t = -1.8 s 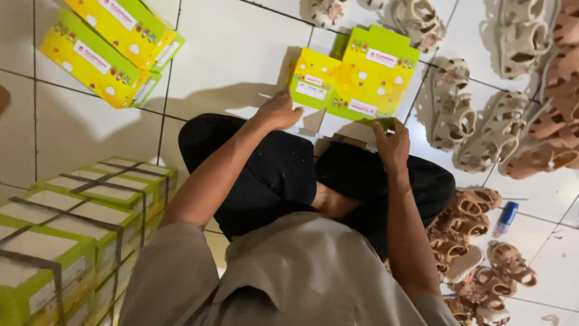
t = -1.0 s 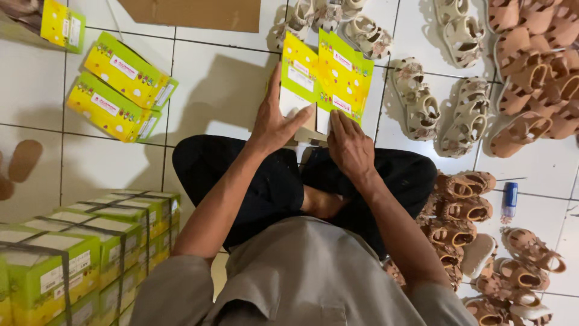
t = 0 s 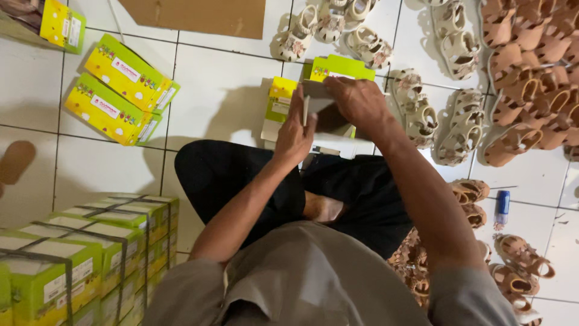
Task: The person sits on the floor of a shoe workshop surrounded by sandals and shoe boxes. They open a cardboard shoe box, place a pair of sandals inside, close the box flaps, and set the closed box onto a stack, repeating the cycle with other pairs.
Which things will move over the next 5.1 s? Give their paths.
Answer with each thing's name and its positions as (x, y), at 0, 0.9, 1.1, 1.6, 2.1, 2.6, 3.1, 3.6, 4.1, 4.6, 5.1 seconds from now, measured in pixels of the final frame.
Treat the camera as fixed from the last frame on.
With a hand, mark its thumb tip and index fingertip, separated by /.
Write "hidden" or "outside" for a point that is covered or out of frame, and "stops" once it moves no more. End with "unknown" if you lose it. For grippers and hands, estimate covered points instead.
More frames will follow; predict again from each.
green and yellow shoe box: (331, 110) (331, 121) (339, 124) (334, 122) (335, 121) (333, 123) (332, 101) (349, 136) (359, 137) (354, 107) (351, 109)
left hand: (312, 111)/(297, 84) (317, 118)/(308, 79) (316, 119)/(305, 89) (319, 121)/(301, 86) (322, 112)/(298, 79) (325, 118)/(298, 82) (318, 129)/(305, 84) (325, 158)/(325, 112) (328, 155)/(320, 86) (307, 97)/(340, 110) (323, 153)/(298, 71)
right hand: (338, 88)/(327, 85) (347, 125)/(326, 103) (383, 112)/(384, 85) (334, 122)/(367, 107) (346, 126)/(362, 113) (352, 122)/(359, 118) (383, 132)/(373, 128) (382, 142)/(333, 130) (353, 173)/(353, 157) (391, 116)/(391, 106) (365, 154)/(365, 139)

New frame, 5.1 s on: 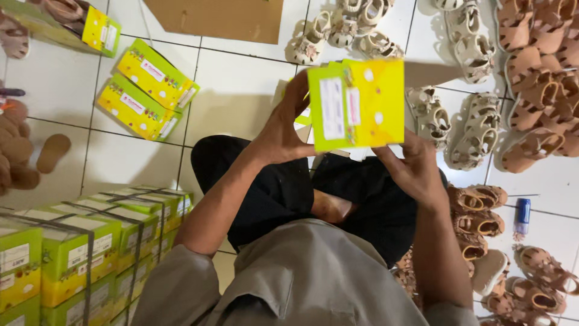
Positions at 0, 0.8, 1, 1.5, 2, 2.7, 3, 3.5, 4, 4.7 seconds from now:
green and yellow shoe box: (357, 104) (340, 107) (352, 104) (351, 110) stops
cream sandal with flower: hidden outside outside outside outside (447, 5) (450, 40) (441, 87) (432, 108) (380, 116)
cream sandal with flower: hidden hidden outside outside outside outside outside (441, 0) (429, 21) (359, 49)
left hand: (330, 147)/(307, 69) (304, 143)/(290, 96) (285, 132)/(283, 107) (291, 120)/(294, 95) (301, 100)/(292, 86) (303, 95)/(294, 79) (286, 86)/(281, 69) (306, 82)/(306, 61) (324, 90)/(327, 63) (321, 87)/(352, 48)
right hand: (372, 150)/(372, 135) (353, 144)/(353, 140) (353, 136)/(340, 121) (353, 148)/(353, 136) (449, 7)/outside (428, 19)/(445, 2) (426, 61)/(450, 52) (415, 105)/(443, 104) (406, 126)/(432, 122) (366, 139)/(384, 128)

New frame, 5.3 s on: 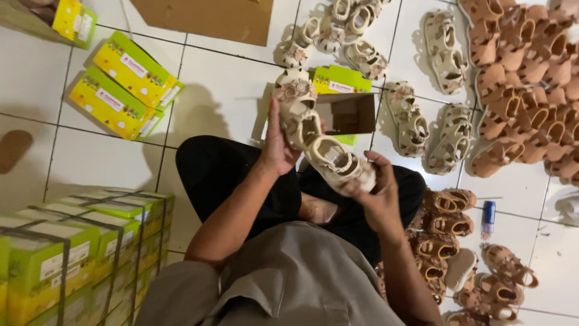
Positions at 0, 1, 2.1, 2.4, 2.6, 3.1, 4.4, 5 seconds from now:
green and yellow shoe box: (346, 114) (346, 114) (346, 114) (346, 114) (346, 114) (346, 114) (337, 127) (345, 125)
cream sandal with flower: (340, 167) (358, 171) (325, 120) (328, 114) (330, 112) (319, 120) stops
cream sandal with flower: (298, 110) (322, 186) (310, 155) (309, 155) (309, 152) (330, 173) (321, 124) (324, 111)
left hand: (270, 102)/(312, 105) (309, 164)/(330, 173) (319, 161)/(315, 143) (318, 161)/(313, 146) (322, 162)/(318, 135) (333, 191)/(336, 152) (324, 139)/(296, 122) (316, 121)/(304, 102)
right hand: (346, 185)/(365, 153) (355, 189)/(365, 165) (345, 136)/(346, 123) (349, 124)/(345, 115) (343, 128)/(346, 121) (350, 191)/(342, 176) (332, 147)/(337, 129) (372, 120)/(378, 116)

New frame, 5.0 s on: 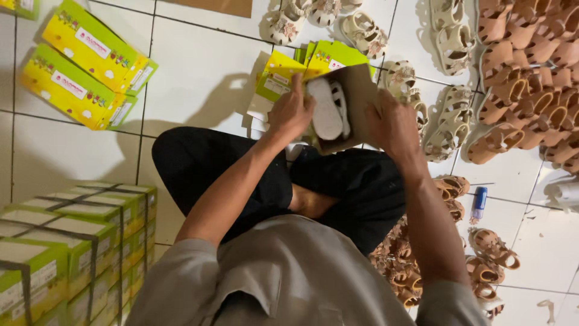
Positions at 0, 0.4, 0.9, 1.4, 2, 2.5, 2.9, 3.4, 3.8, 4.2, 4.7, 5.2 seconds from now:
green and yellow shoe box: (339, 109) (328, 123) (309, 129) (308, 130) (306, 131) (305, 128) (309, 126) (307, 129) (305, 129) (305, 126) (307, 138) (329, 126)
left hand: (307, 103)/(294, 81) (308, 101)/(306, 101) (302, 104)/(304, 100) (283, 118)/(294, 92) (289, 103)/(292, 93) (282, 106)/(291, 101) (301, 115)/(302, 91) (301, 119)/(305, 110) (302, 119)/(304, 113) (301, 105)/(300, 101) (302, 121)/(296, 118) (308, 123)/(305, 103)
right hand: (368, 104)/(375, 99) (364, 151)/(383, 127) (338, 118)/(339, 107) (338, 123)/(338, 105) (333, 115)/(336, 109) (322, 120)/(329, 103) (324, 117)/(329, 106) (330, 115)/(329, 115) (328, 117)/(331, 118) (323, 109)/(327, 104) (318, 154)/(303, 156) (334, 145)/(338, 128)

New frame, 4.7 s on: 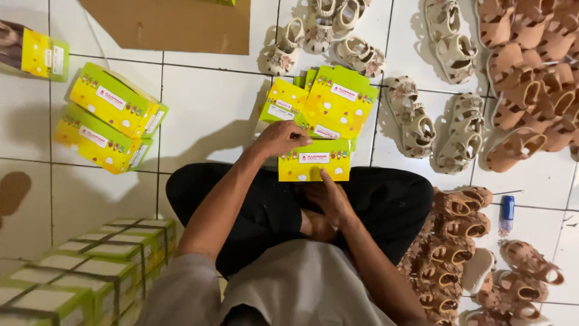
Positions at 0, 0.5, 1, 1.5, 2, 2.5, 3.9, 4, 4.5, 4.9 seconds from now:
green and yellow shoe box: (314, 160) (332, 150) (338, 124) (332, 114) (307, 124) (280, 97) (61, 136) (64, 132) stops
left hand: (307, 145)/(302, 142) (310, 149)/(308, 128) (323, 105)/(324, 89) (309, 102)/(326, 89) (234, 101)/(262, 88) (237, 77)/(252, 67) (91, 120)/(17, 135) (92, 121)/(24, 133) (227, 117)/(209, 97) (280, 132)/(263, 123)
right hand: (326, 175)/(312, 177) (339, 168)/(343, 149) (378, 111)/(347, 107) (394, 113)/(372, 92) (359, 132)/(339, 117) (319, 76)/(306, 74) (342, 159)/(340, 148) (342, 160)/(340, 149) (346, 142)/(361, 132) (337, 149)/(348, 141)

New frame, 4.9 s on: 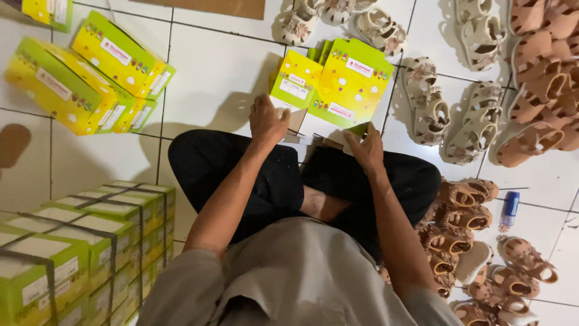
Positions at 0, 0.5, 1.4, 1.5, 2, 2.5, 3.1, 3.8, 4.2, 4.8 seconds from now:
green and yellow shoe box: (333, 92) (322, 86) (331, 86) (326, 91) (310, 105) (315, 113) (330, 114) (329, 107) (329, 104) (334, 105)
left hand: (287, 108)/(270, 97) (320, 95)/(278, 42) (303, 85)/(299, 66) (299, 96)/(296, 75) (296, 106)/(289, 80) (317, 107)/(307, 61) (316, 110)/(301, 66) (319, 106)/(302, 66) (319, 99)/(286, 60) (324, 119)/(303, 67)
right hand: (344, 132)/(356, 124) (338, 130)/(340, 106) (344, 51)/(345, 51) (343, 60)/(346, 64) (347, 105)/(324, 80) (344, 114)/(316, 90) (367, 128)/(372, 103) (341, 118)/(371, 92) (337, 112)/(362, 98) (349, 105)/(357, 102)

